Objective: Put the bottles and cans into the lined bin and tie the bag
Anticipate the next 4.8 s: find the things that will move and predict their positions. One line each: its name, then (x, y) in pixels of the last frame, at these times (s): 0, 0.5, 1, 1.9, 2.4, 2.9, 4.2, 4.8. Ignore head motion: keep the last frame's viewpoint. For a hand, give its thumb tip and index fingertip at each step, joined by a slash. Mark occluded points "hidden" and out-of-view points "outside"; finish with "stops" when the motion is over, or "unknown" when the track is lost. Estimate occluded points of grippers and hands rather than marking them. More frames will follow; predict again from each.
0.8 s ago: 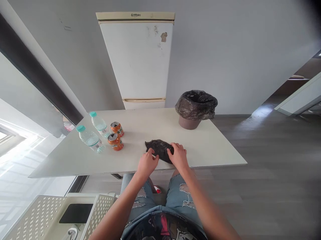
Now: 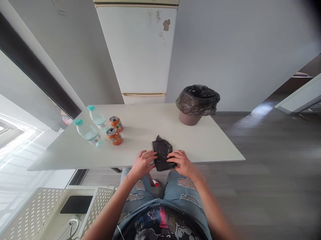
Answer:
folded black plastic bag: (163, 153) (161, 146) (162, 144) (171, 144) (210, 142) (211, 145) stops
small mauve bin: (191, 115) (191, 115) (191, 115) (191, 115) (191, 115) (158, 131) (151, 130) (155, 130)
black bin liner: (198, 100) (198, 100) (198, 100) (198, 100) (198, 100) (198, 100) (153, 114) (157, 116)
left hand: (153, 162)/(158, 159) (154, 147)/(153, 140) (153, 150)/(158, 142) (150, 147)/(153, 145) (150, 149)/(154, 146) (150, 150)/(154, 146) (150, 151)/(154, 147) (142, 146)/(146, 144)
right hand: (175, 163)/(166, 163) (165, 143)/(164, 140) (157, 150)/(154, 141) (161, 151)/(156, 144) (199, 142)/(201, 135) (197, 131)/(201, 123) (158, 124)/(160, 112) (173, 140)/(172, 138)

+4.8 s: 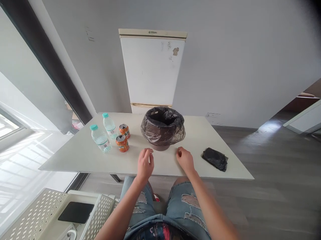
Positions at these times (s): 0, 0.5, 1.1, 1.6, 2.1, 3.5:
clear bottle with teal cap: (101, 139) (102, 139) (155, 102) (170, 120) (171, 124) (171, 124)
clear bottle with teal cap: (110, 126) (110, 126) (110, 126) (110, 126) (110, 126) (161, 113)
left hand: (148, 154)/(153, 152) (103, 128)/(95, 126) (155, 96)/(152, 90) (169, 122)/(171, 117) (166, 114)/(165, 115) (167, 108)/(163, 102)
right hand: (179, 151)/(178, 148) (179, 154)/(177, 154) stops

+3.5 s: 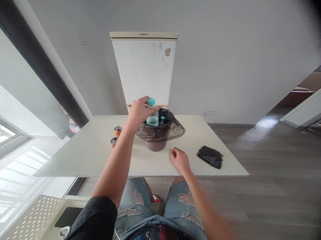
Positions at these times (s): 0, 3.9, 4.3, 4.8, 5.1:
clear bottle with teal cap: (152, 114) (158, 118) stops
orange soda can: (114, 143) (109, 147) (111, 148) (141, 109) (148, 122)
right hand: (174, 154)/(173, 155) (111, 147)/(108, 140) (118, 148)/(116, 143) (146, 107)/(147, 100) (152, 123)/(151, 120)

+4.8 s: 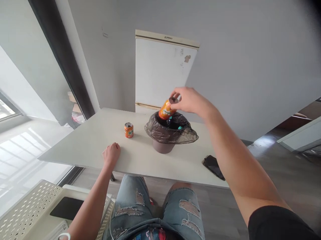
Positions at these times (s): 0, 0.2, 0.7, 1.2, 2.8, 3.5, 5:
black bin liner: (170, 129) (170, 129) (170, 129) (170, 129) (170, 129) (171, 127) (176, 117)
orange soda can: (168, 109) (167, 123) hidden hidden hidden hidden hidden
orange soda can: (129, 130) (129, 130) (127, 132) (129, 135) (168, 123) (168, 123) hidden
left hand: (116, 145)/(118, 149) (116, 145)/(118, 149) (116, 146)/(118, 149) (116, 145)/(118, 149) outside (150, 130)/(143, 119) (139, 103)/(139, 106)
right hand: (169, 108)/(169, 101) (168, 125)/(167, 121) (130, 125)/(127, 122) (126, 133)/(123, 130) (196, 130)/(197, 119) (191, 133)/(191, 126) (212, 120)/(217, 119)

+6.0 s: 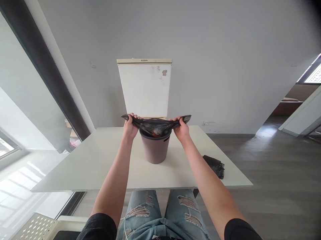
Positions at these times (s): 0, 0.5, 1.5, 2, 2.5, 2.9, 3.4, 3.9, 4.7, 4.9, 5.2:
left hand: (130, 112)/(133, 116) (119, 121)/(124, 121) unknown
right hand: (180, 115)/(178, 119) (188, 116)/(185, 118) (162, 112)/(160, 113) (154, 124)/(156, 124) (154, 124)/(159, 120) (160, 124)/(156, 121) (159, 123)/(159, 126) (162, 125)/(162, 128) (167, 126)/(168, 126) (169, 127)/(168, 129) (172, 119)/(169, 118)

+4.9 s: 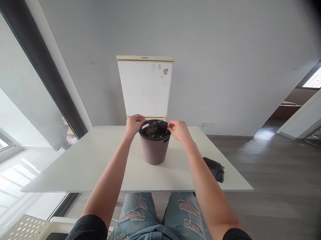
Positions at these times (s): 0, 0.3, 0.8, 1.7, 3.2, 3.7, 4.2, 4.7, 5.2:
left hand: (145, 120)/(145, 119) (145, 117)/(145, 119) (142, 119)/(142, 120) (138, 106)/(140, 113) (151, 116)/(153, 120) (158, 123)/(156, 120) (150, 123)/(153, 118) (156, 126)/(155, 130) (152, 121)/(147, 128)
right hand: (169, 128)/(168, 129) (172, 120)/(169, 119) (163, 121)/(164, 122) (167, 111)/(165, 116) (161, 118)/(160, 118) (154, 119)/(157, 119) (154, 124)/(160, 118) (160, 122)/(166, 120) (151, 125)/(153, 124)

